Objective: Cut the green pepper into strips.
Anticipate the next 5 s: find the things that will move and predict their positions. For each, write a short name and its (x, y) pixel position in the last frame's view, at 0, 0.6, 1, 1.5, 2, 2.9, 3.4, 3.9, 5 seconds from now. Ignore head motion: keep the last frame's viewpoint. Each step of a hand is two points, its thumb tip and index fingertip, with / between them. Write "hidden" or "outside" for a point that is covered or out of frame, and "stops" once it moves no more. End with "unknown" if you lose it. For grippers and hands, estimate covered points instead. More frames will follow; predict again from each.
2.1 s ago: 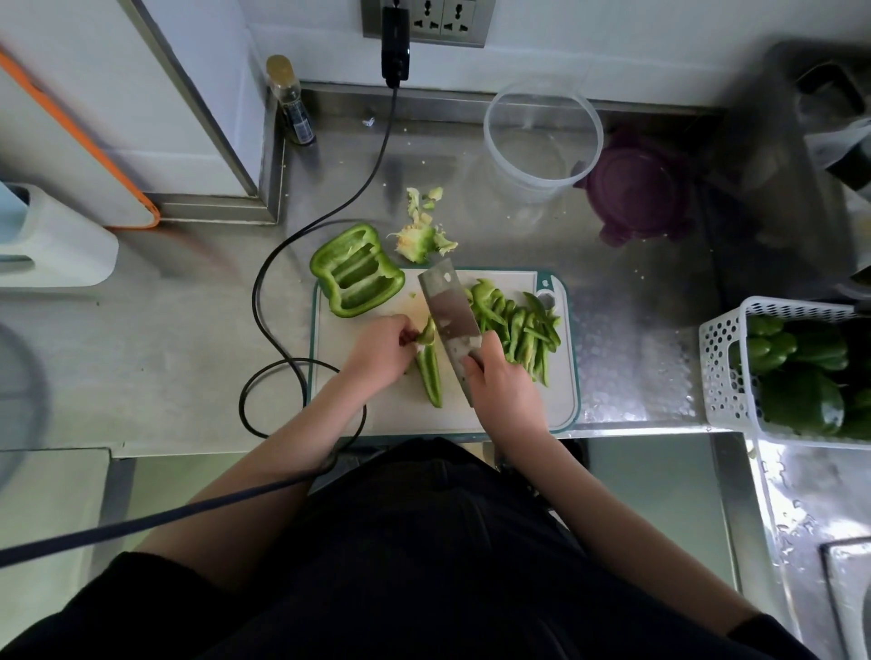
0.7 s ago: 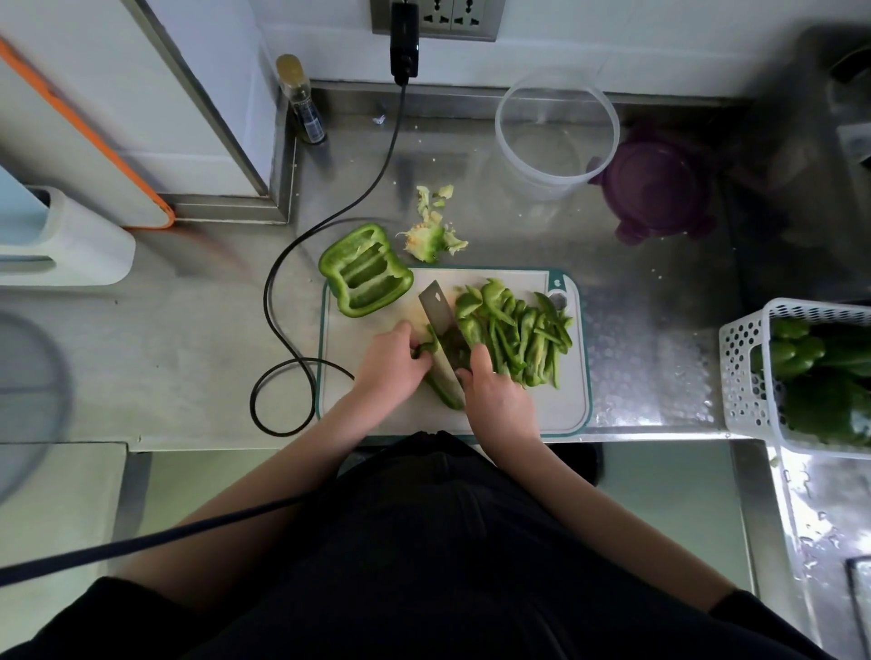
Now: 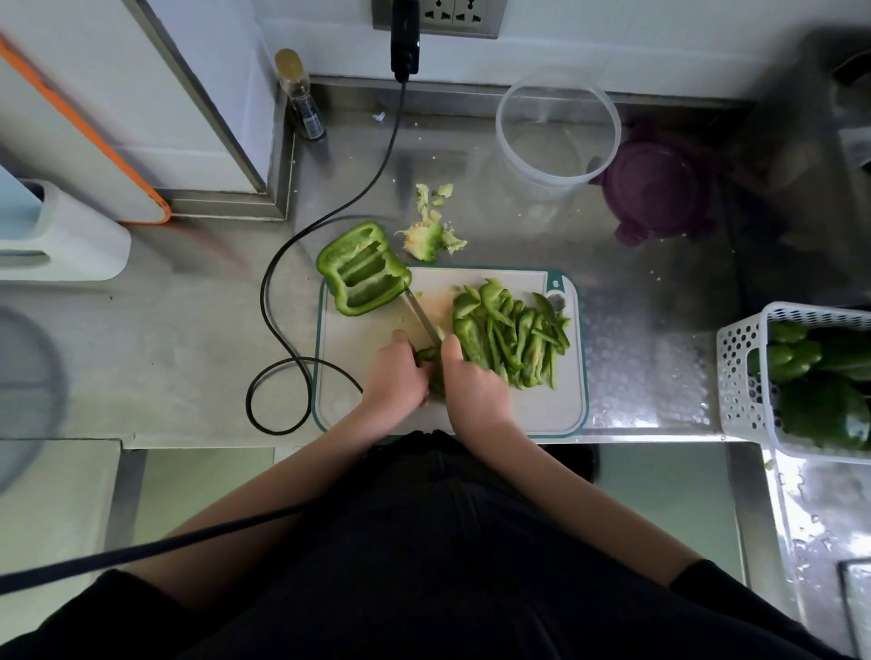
steel cleaver: (430, 331) (468, 325) (452, 325) (444, 322) (432, 323) (461, 326) (457, 332) (449, 326) (463, 325)
narrow green pepper piece: (433, 370) (442, 367) (441, 371) (440, 368) (436, 364) (418, 350) (437, 369) stops
left hand: (425, 360)/(415, 354) (421, 348)/(422, 350) (422, 346)/(426, 346) (424, 344)/(424, 342) (416, 352)/(419, 342) (402, 328)/(400, 325) (423, 349)/(423, 349) (422, 351)/(427, 343) (426, 351)/(426, 338)
right hand: (470, 379)/(455, 347) (478, 362)/(490, 358) (463, 367)/(473, 363) (459, 371)/(468, 362) (460, 377)/(459, 351) (480, 371)/(482, 357) (465, 367)/(475, 366) (459, 370)/(467, 363) (471, 358)/(482, 358)

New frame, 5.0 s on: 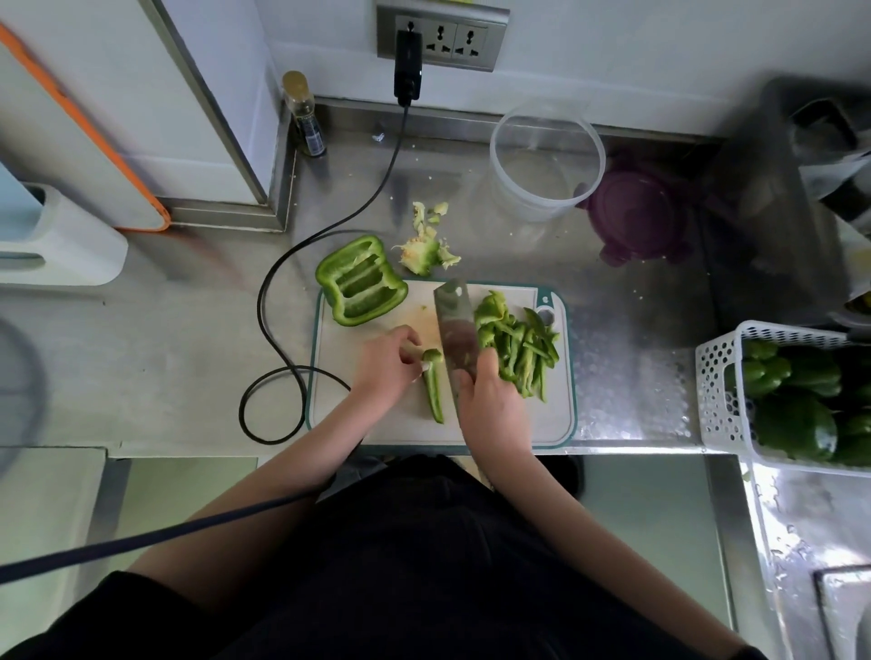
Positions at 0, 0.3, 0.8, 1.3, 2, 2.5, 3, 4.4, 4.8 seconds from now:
steel cleaver: (459, 336) (446, 337) (445, 335) (445, 339) (437, 336) (448, 344) (442, 346) (439, 338) (436, 339)
narrow green pepper piece: (433, 384) (435, 383) (436, 382) (436, 383) (437, 381) (436, 379) (434, 373) (432, 353) (430, 353)
left hand: (421, 362)/(420, 349) (423, 361)/(423, 354) (423, 357)/(425, 357) (424, 358)/(424, 354) (427, 359)/(425, 354) (420, 365)/(419, 358) (421, 360)/(418, 358) (421, 347)/(420, 346) (399, 350)/(397, 344)
right hand: (466, 368)/(476, 368) (454, 374)/(465, 373) (459, 385)/(465, 375) (461, 391)/(463, 374) (464, 389)/(461, 364) (460, 384)/(469, 384) (453, 389)/(466, 381) (460, 382)/(464, 377) (471, 388)/(463, 363)

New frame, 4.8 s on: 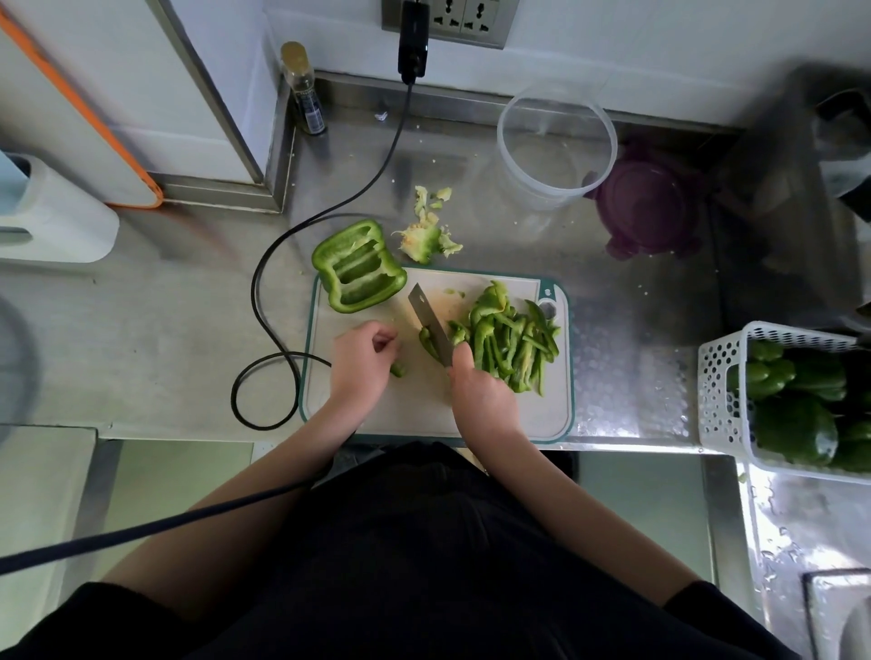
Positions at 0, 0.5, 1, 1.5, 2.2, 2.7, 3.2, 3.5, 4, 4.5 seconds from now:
steel cleaver: (434, 329) (437, 324) (438, 332) (534, 334) (479, 335) (470, 345) (437, 340) (421, 335) (425, 332) (407, 322)
narrow green pepper piece: (427, 343) (436, 348) (424, 347) (430, 342) (408, 357) (391, 367) (391, 367) (391, 367) hidden hidden
green pepper half: (358, 265) (358, 265) (358, 265) (358, 265) (358, 265) (358, 265) (358, 265) (367, 274) (371, 344) (373, 339)
pile of green pepper strips: (510, 337) (510, 337) (510, 337) (510, 337) (529, 343) (521, 341) (502, 341) stops
black power cable: (255, 295) (255, 295) (255, 295) (255, 295) (255, 295) (255, 295) (262, 253) (248, 276) stops
left hand: (396, 339)/(395, 333) (431, 332)/(423, 330) (421, 341)/(420, 335) (413, 339)/(421, 333) (406, 340)/(424, 339) (352, 381)/(353, 392) (285, 289)/(275, 267) (362, 264)/(350, 229) (374, 328)/(359, 304) (377, 316)/(375, 290)
right hand: (468, 380)/(461, 354) (453, 364)/(463, 347) (477, 390)/(467, 350) (533, 358)/(541, 365) (487, 370)/(493, 371) (476, 374)/(483, 372) (441, 369)/(444, 378) (415, 360)/(420, 364) (412, 363)/(420, 370) (402, 359)/(414, 360)

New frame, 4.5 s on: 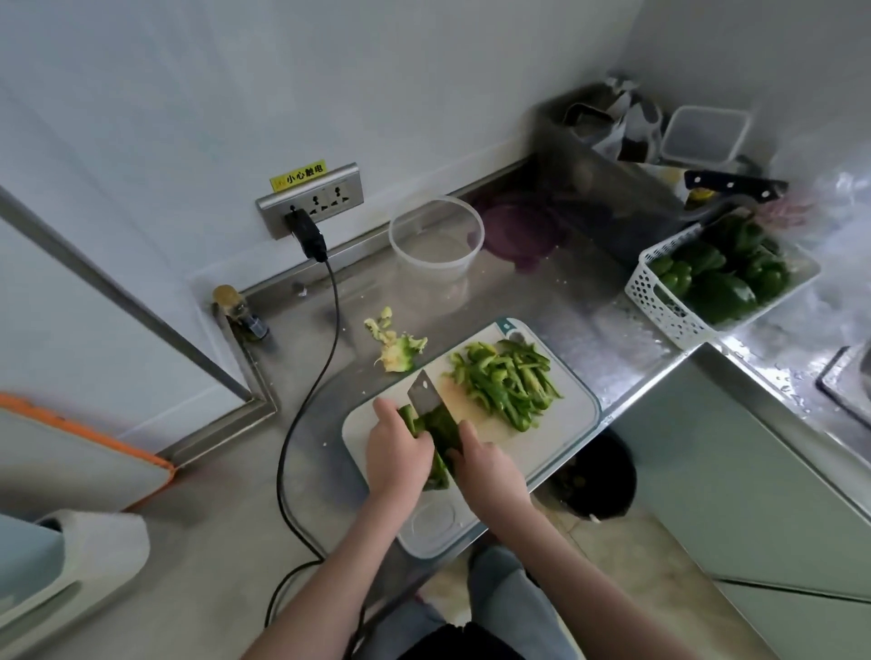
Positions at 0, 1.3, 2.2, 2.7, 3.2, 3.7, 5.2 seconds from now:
steel cleaver: (437, 416) (432, 414) (416, 411) (436, 401) (446, 391) (443, 401) (431, 408)
green pepper half: (425, 446) (409, 433) (404, 431) (395, 438) (431, 431) (434, 428) (428, 433)
left hand: (415, 427)/(400, 409) (406, 421)/(392, 407) (401, 430)/(395, 412) (382, 437)/(374, 422) (415, 424)/(406, 409) (420, 424)/(411, 409) (418, 432)/(408, 420)
right hand: (454, 446)/(463, 440) (449, 450)/(454, 438) (442, 446)/(432, 420) (473, 434)/(459, 414) (464, 413)/(468, 407) (467, 423)/(465, 404) (483, 426)/(451, 407)

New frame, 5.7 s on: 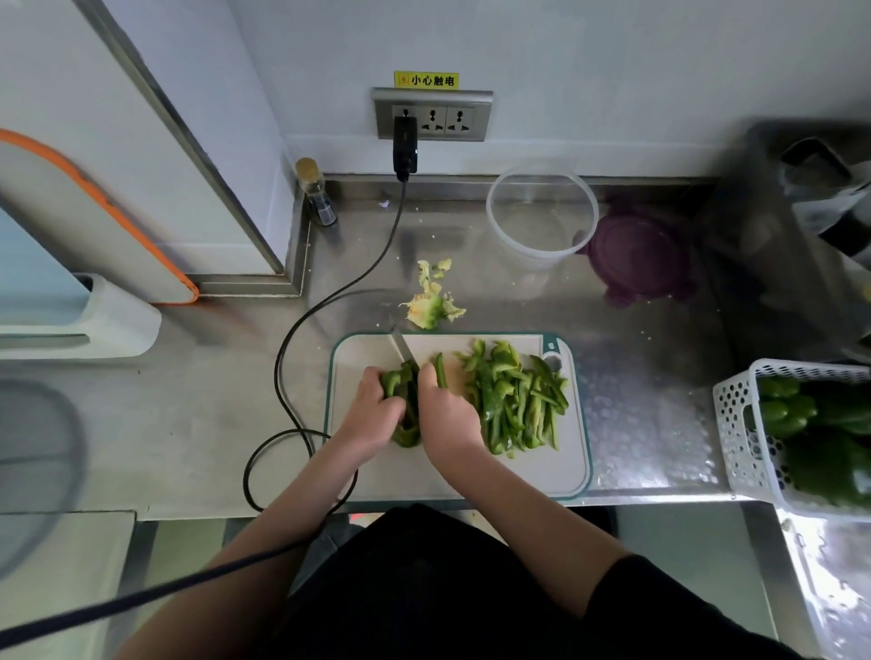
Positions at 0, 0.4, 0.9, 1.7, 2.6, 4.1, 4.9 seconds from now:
steel cleaver: (410, 367) (413, 358) (422, 379) (422, 381) (402, 365) (450, 370) (416, 370)
left hand: (397, 406)/(394, 384) (390, 399)/(388, 377) (391, 398)/(389, 381) (388, 398)/(388, 378) (386, 390)/(384, 372) stops
right hand: (443, 405)/(430, 377) (448, 397)/(438, 370) (440, 401)/(449, 398) (426, 412)/(437, 403) (438, 419)/(422, 371) (453, 389)/(462, 380) (432, 403)/(435, 375)

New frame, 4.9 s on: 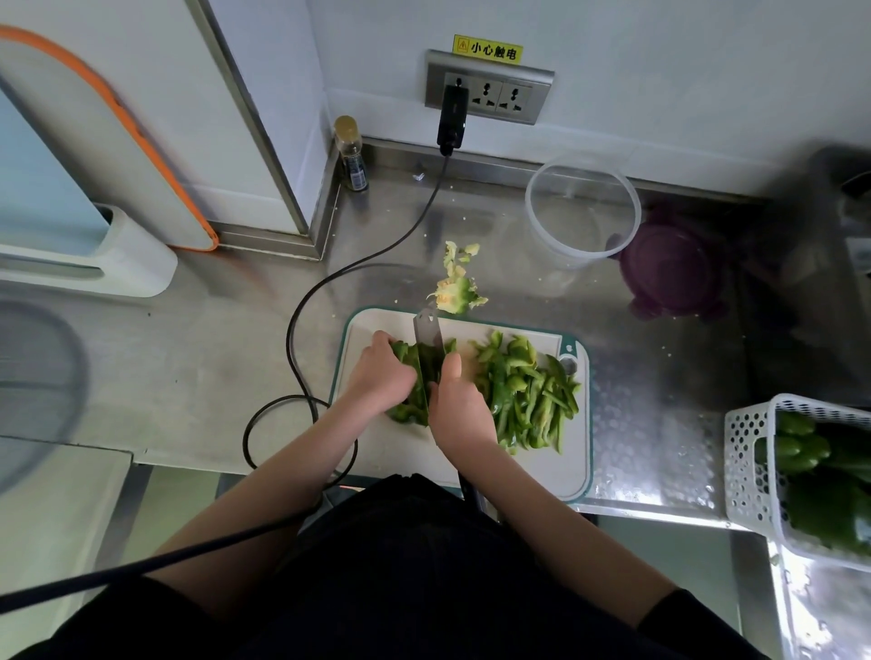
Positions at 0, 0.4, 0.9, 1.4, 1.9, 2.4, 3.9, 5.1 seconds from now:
steel cleaver: (430, 354) (412, 347) (412, 354) (402, 347) (427, 370) (426, 363) (410, 352) (483, 358)
green pepper half: (408, 381) (402, 381) (398, 381) (388, 397) (400, 387) (400, 387) (399, 384) (403, 390)
left hand: (402, 371)/(396, 346) (412, 363)/(392, 349) (391, 372)/(386, 345) (382, 390)/(379, 362) (393, 375)/(389, 349) stops
right hand: (442, 389)/(449, 362) (435, 398)/(427, 370) (446, 405)/(433, 362) (439, 393)/(424, 346) (434, 391)/(443, 378) (431, 394)/(443, 381) (440, 405)/(429, 374) (481, 378)/(490, 378)

